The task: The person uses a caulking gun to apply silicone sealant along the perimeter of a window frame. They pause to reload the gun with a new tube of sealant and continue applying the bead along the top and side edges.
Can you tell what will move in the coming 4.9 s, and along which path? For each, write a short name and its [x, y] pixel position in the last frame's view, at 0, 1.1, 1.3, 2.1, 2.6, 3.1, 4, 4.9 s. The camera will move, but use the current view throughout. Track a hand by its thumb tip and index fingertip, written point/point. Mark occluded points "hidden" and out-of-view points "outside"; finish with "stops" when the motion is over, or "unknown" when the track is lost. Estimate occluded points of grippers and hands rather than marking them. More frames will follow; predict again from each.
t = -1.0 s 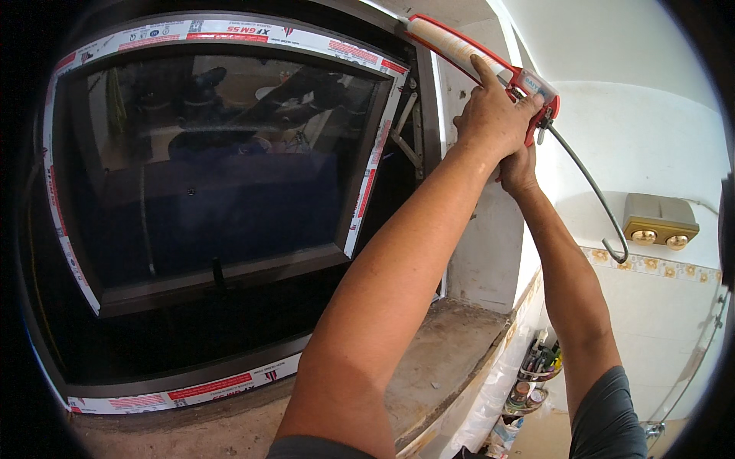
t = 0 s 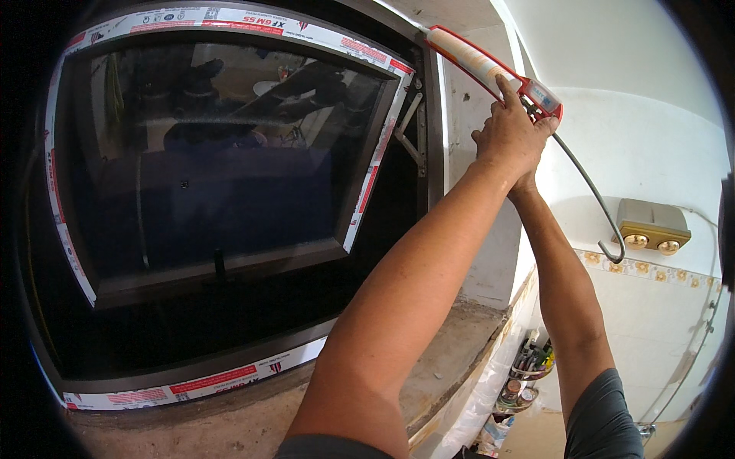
red caulking gun with sealant tube: [501, 78] [505, 81] [505, 80] [495, 64] [470, 59] [585, 144] [532, 289] [477, 450]
left hand: [552, 124]/[490, 83] [549, 123]/[494, 89] [548, 121]/[493, 88] [541, 91]/[480, 75] [472, 59]/[480, 62] [568, 105]/[563, 128] [603, 292]/[578, 290] outside/[490, 445]
right hand: [496, 130]/[500, 116] [509, 127]/[499, 120] [509, 126]/[497, 118] [506, 118]/[515, 127] [515, 87]/[512, 82] [600, 226]/[593, 244] [554, 373]/[515, 359] [524, 374]/[525, 380]

